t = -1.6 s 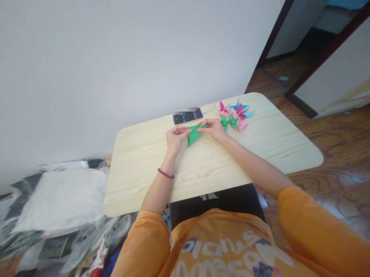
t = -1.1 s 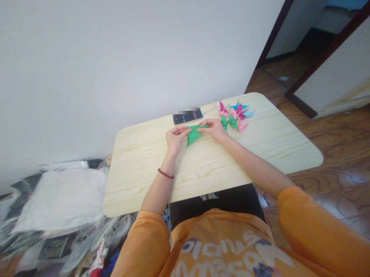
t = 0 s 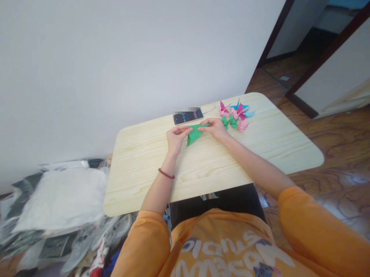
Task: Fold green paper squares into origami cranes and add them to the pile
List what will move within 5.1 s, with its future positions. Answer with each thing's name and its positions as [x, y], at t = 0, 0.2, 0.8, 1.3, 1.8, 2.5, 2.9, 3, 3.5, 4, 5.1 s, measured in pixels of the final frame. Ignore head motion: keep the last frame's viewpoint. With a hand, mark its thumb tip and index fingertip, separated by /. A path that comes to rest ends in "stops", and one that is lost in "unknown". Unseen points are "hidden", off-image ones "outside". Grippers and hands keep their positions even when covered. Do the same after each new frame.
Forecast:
green origami paper: [194, 133] [194, 133] [194, 133] [194, 132] [192, 127] [192, 127] [196, 130] [197, 130] [195, 129] [193, 128] [186, 124]
left hand: [193, 129]/[188, 128] [193, 129]/[188, 128] [193, 129]/[188, 128] [191, 128]/[186, 127] [186, 125]/[181, 126] [187, 126]/[182, 126] [192, 127]/[187, 126] [192, 127]/[187, 126] [190, 127]/[184, 127] [187, 126]/[182, 127] [179, 125]/[174, 128]
right hand: [196, 130]/[201, 126] [197, 130]/[201, 126] [196, 130]/[200, 126] [196, 131]/[199, 120] [196, 130]/[198, 122] [197, 124]/[198, 127] [201, 120]/[203, 122] [203, 118]/[204, 120] [204, 114]/[203, 120] [196, 121]/[199, 130] [187, 133]/[193, 139]

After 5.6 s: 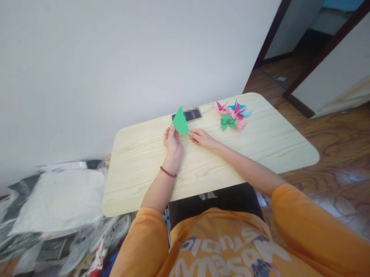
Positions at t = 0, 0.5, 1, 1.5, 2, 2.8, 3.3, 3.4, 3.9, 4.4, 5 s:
green origami paper: [180, 122] [187, 125] [193, 126] [188, 129] [175, 126] [185, 128] [188, 125] [188, 125] [188, 132] [188, 135] [189, 133]
left hand: [174, 123]/[171, 128] [180, 124]/[175, 126] [187, 125]/[187, 125] [186, 126]/[181, 125] [174, 125]/[170, 125] [183, 123]/[178, 127] [184, 124]/[182, 126] [184, 125]/[182, 126] [185, 128]/[180, 125] [186, 128]/[183, 125] [187, 129]/[184, 125]
right hand: [185, 133]/[192, 140] [189, 125]/[194, 130] [196, 119]/[201, 127] [191, 125]/[197, 131] [197, 120]/[201, 129] [194, 130]/[189, 129] [192, 122]/[192, 137] [194, 121]/[192, 136] [199, 125]/[190, 123] [197, 131]/[186, 124] [196, 133]/[190, 134]

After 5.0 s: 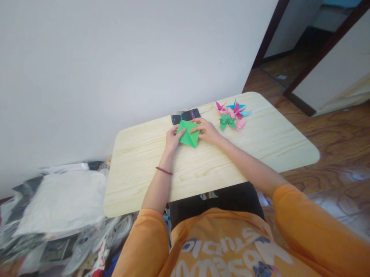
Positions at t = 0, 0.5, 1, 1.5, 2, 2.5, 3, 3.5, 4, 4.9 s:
right hand: [196, 134]/[190, 134] [194, 138]/[192, 133] [192, 132]/[197, 131] [193, 135]/[198, 132] [192, 135]/[198, 131] [192, 135]/[198, 131] [193, 134]/[197, 123] [191, 131]/[195, 123] [193, 125]/[194, 127] [202, 117]/[204, 120]

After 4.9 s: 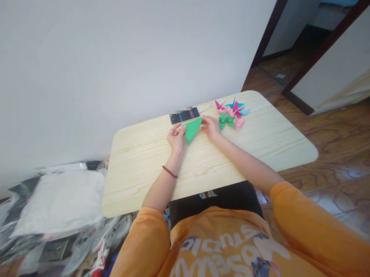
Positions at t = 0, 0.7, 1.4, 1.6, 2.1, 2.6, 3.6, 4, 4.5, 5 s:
green origami paper: [192, 129] [191, 126] [189, 120] [189, 119] [184, 117] [182, 116] [188, 121] [194, 119] [191, 123] [193, 119]
left hand: [186, 125]/[181, 125] [186, 121]/[181, 122] [181, 118]/[177, 120] [180, 119]/[176, 120] [177, 118]/[173, 120] [176, 119]/[172, 120] [188, 119]/[180, 121] [189, 123]/[180, 118] [188, 125]/[179, 115] [184, 124]/[186, 120]
right hand: [201, 116]/[203, 119] [197, 113]/[199, 125] [190, 120]/[195, 129] [187, 124]/[190, 127] [186, 127]/[192, 133] [189, 123]/[196, 131] [192, 123]/[193, 121] [199, 117]/[200, 118] [200, 122]/[196, 121] [198, 126]/[196, 120]

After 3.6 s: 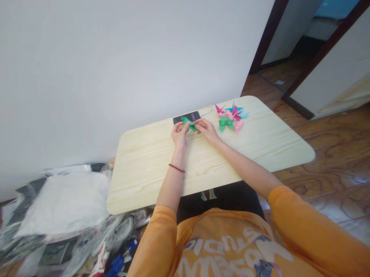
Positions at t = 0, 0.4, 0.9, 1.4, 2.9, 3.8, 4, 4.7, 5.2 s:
green origami paper: [190, 124] [195, 122] [193, 126] [194, 122] [194, 124] [195, 127] [195, 127] [197, 126] [198, 125]
left hand: [189, 122]/[183, 123] [191, 125]/[182, 121] [190, 128]/[181, 119] [186, 127]/[188, 122] [189, 133]/[191, 127] [189, 132]/[194, 129] [189, 132]/[194, 128] [191, 132]/[197, 127] [193, 128]/[193, 127]
right hand: [194, 126]/[195, 124] [200, 120]/[202, 122] [201, 125]/[197, 124] [199, 128]/[197, 123] [202, 128]/[197, 128] [203, 130]/[196, 129] [203, 130]/[196, 129] [204, 129]/[199, 118] [201, 127]/[200, 115]

